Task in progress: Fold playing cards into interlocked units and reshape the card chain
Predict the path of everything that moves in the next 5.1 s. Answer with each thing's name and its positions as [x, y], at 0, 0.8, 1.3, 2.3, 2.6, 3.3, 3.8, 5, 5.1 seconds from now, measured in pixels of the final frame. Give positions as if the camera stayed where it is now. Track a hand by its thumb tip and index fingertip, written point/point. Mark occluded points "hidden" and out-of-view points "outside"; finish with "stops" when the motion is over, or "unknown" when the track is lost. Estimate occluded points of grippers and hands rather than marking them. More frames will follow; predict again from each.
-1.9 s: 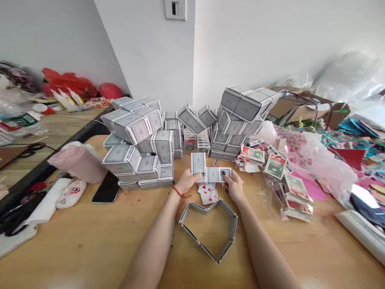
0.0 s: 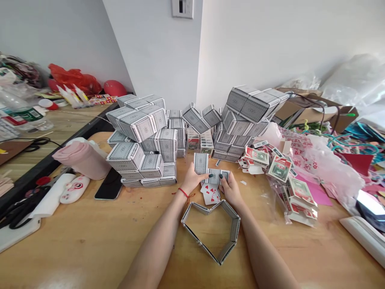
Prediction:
left hand: [210, 174]/[202, 163] [210, 176]/[202, 165] [211, 174]/[204, 165] [209, 176]/[204, 165] [209, 177]/[209, 177] [199, 168]/[200, 161] [199, 170]/[198, 167] stops
right hand: [221, 177]/[223, 179] [220, 177]/[223, 181] [225, 174]/[225, 179] [224, 176]/[225, 178] [236, 174]/[226, 172] [226, 178]/[227, 168] [227, 177]/[229, 169] [224, 174]/[221, 181] [223, 175]/[221, 185]

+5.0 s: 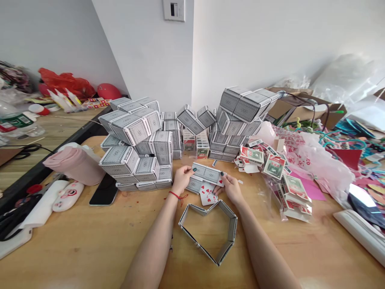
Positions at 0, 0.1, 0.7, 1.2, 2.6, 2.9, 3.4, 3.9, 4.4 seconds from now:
folded interlocked playing card unit: [204, 176] [203, 176] [203, 177] [205, 174] [216, 168] [214, 169] [211, 177] [210, 176] [209, 174]
left hand: [197, 171]/[196, 172] [195, 170]/[195, 171] [195, 171]/[195, 172] [196, 170]/[197, 169] [194, 166]/[200, 162] [198, 170]/[202, 168] [203, 184]/[207, 181] [203, 181]/[207, 179] [202, 181]/[204, 177]
right hand: [220, 175]/[218, 181] [219, 175]/[218, 185] [217, 176]/[218, 191] [226, 173]/[223, 181] [223, 179]/[221, 176] [222, 179]/[222, 177] [221, 178]/[225, 172] [223, 176]/[225, 176] [226, 174]/[224, 176]

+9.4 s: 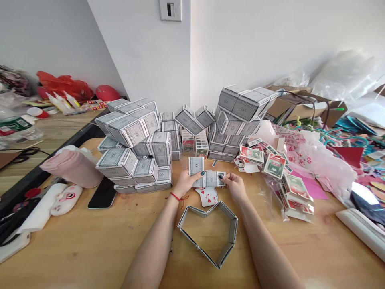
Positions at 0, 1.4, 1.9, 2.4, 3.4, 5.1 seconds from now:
folded interlocked playing card unit: [204, 176] [204, 180] [204, 185] [205, 175] stops
left hand: [203, 174]/[204, 174] [193, 164]/[202, 167] unknown
right hand: [220, 176]/[224, 181] [218, 182]/[211, 186] [215, 188]/[212, 197] [223, 175]/[223, 185] [219, 177]/[216, 182] [220, 178]/[219, 193]

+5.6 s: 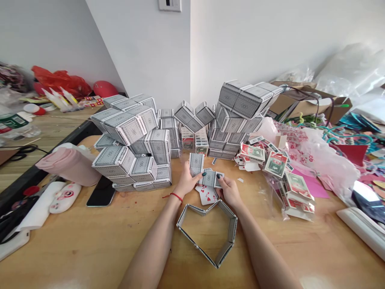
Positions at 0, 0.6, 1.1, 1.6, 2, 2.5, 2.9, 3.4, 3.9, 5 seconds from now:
left hand: [203, 174]/[196, 163] [204, 174]/[196, 163] [202, 172]/[195, 165] [202, 173]/[194, 164] [202, 173]/[195, 164] [204, 176]/[204, 174] [197, 167]/[197, 156] [206, 176]/[204, 173] [203, 172]/[203, 169] [208, 174]/[206, 169]
right hand: [219, 176]/[219, 190] [219, 175]/[220, 188] [220, 174]/[220, 182] [218, 175]/[217, 182] [218, 175]/[217, 183] [230, 171]/[221, 169] [223, 175]/[222, 169] [218, 176]/[216, 171] [220, 170]/[215, 170] [221, 175]/[216, 166]

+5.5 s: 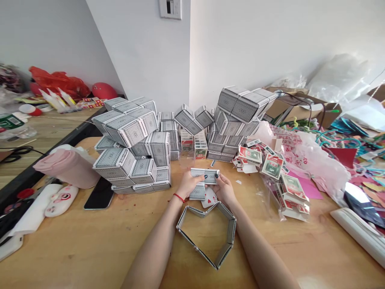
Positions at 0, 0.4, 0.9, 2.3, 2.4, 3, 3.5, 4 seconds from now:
folded interlocked playing card unit: [202, 180] [203, 181] [203, 181] [216, 164] [215, 164] [217, 167] [221, 176] [222, 174]
red hearts playing card: [208, 199] [208, 199] [208, 199] [206, 191] [205, 188] [204, 189] [198, 178] [199, 177]
left hand: [207, 177]/[205, 174] [208, 179]/[207, 175] [209, 178]/[208, 176] [203, 180]/[203, 173] [204, 182]/[203, 172] [205, 183]/[203, 168] [197, 169]/[194, 165] [195, 168]/[195, 167]
right hand: [216, 176]/[212, 173] [219, 172]/[210, 170] [220, 173]/[217, 186] [231, 170]/[228, 174] [230, 170]/[227, 174] [233, 170]/[232, 174] [231, 171]/[229, 171] [229, 170]/[229, 170]

